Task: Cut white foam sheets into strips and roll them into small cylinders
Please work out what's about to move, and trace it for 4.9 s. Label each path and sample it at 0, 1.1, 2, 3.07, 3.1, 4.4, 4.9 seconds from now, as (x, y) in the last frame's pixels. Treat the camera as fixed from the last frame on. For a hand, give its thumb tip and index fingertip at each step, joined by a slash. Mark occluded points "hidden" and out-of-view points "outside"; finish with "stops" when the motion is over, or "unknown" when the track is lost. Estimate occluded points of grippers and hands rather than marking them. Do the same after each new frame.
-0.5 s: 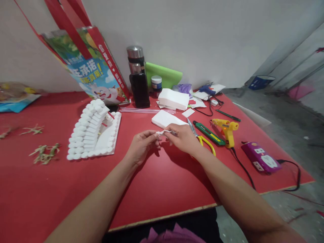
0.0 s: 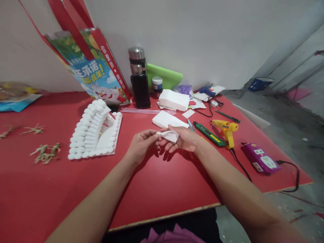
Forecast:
small rolled white foam strip: (165, 135) (161, 136) (160, 138) (159, 138) (159, 138) (162, 137) (161, 135)
left hand: (162, 135)/(161, 137) (163, 139)/(157, 137) (164, 141)/(159, 139) (165, 142)/(158, 139) (165, 142)/(158, 139) (165, 139)/(164, 139) (163, 137)/(164, 135)
right hand: (167, 126)/(159, 133) (163, 138)/(165, 142) (163, 139)/(163, 144) (161, 138)/(159, 143) (160, 138)/(159, 143) (165, 137)/(164, 142) (164, 136)/(165, 141)

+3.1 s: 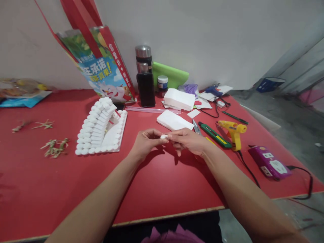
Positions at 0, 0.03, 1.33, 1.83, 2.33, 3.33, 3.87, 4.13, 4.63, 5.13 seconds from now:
left hand: (170, 141)/(162, 138) (170, 141)/(162, 138) (170, 138)/(169, 138) (168, 136)/(168, 134) (169, 138)/(169, 138) (167, 134)/(166, 134) (168, 136)/(167, 135) stops
right hand: (166, 136)/(164, 142) (165, 137)/(163, 142) (169, 136)/(168, 141) (168, 135)/(169, 140) (169, 137)/(169, 141) (169, 124)/(167, 133) (164, 136)/(169, 136) (164, 137)/(168, 137) (167, 136)/(169, 139) (169, 138)/(169, 141)

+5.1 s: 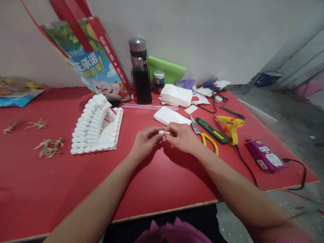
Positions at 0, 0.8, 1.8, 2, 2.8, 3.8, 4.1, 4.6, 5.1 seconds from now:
left hand: (166, 134)/(165, 133) (163, 133)/(165, 132) (164, 133)/(166, 133) (165, 133)/(165, 134) (164, 133)/(162, 134) (167, 135)/(160, 136) (166, 134)/(163, 134) (165, 135)/(163, 135) (159, 131)/(157, 136)
right hand: (166, 135)/(166, 138) (166, 125)/(165, 130) (161, 134)/(165, 137) (164, 133)/(166, 138) (163, 132)/(165, 137) (165, 134)/(164, 138) (164, 133)/(163, 138) (163, 134)/(163, 135) (162, 137)/(161, 133)

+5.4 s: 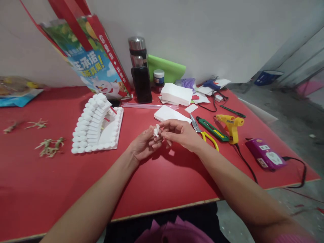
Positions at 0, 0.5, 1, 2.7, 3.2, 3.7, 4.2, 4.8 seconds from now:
small rolled white foam strip: (156, 132) (158, 131) (160, 132) (159, 125) (156, 122) (153, 122) stops
yellow hot glue gun: (232, 124) (232, 124) (232, 124) (232, 124) (231, 123) (209, 123) (178, 123) (177, 126)
left hand: (155, 126)/(160, 134) (164, 132)/(157, 133) (161, 133)/(161, 135) (163, 127)/(160, 126) (158, 124)/(159, 125) (154, 123)/(156, 122) (151, 123)/(151, 123) (152, 125)/(154, 126)
right hand: (161, 135)/(159, 129) (163, 135)/(157, 132) (158, 135)/(163, 132) (221, 154)/(217, 164) (227, 128)/(239, 133) unknown

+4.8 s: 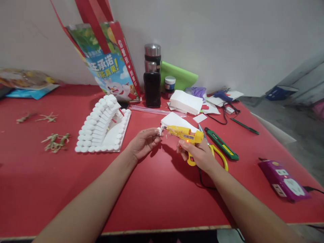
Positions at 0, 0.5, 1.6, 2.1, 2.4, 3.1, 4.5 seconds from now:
left hand: (160, 132)/(161, 133) (159, 132)/(161, 132) (165, 132)/(163, 131) stops

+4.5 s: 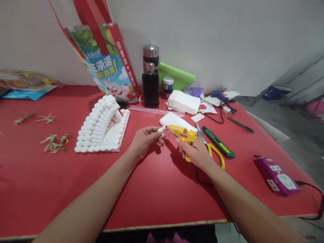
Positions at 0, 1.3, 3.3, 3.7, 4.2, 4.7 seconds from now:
small rolled white foam strip: (161, 130) (160, 129) (160, 131) (163, 132) (166, 134) (168, 134)
yellow hot glue gun: (184, 136) (185, 136) hidden (237, 134) stops
left hand: (165, 132)/(163, 133) (162, 130)/(162, 130) (162, 133)/(162, 134) (166, 134)/(164, 133) (169, 137)/(169, 136) (170, 137)/(169, 136)

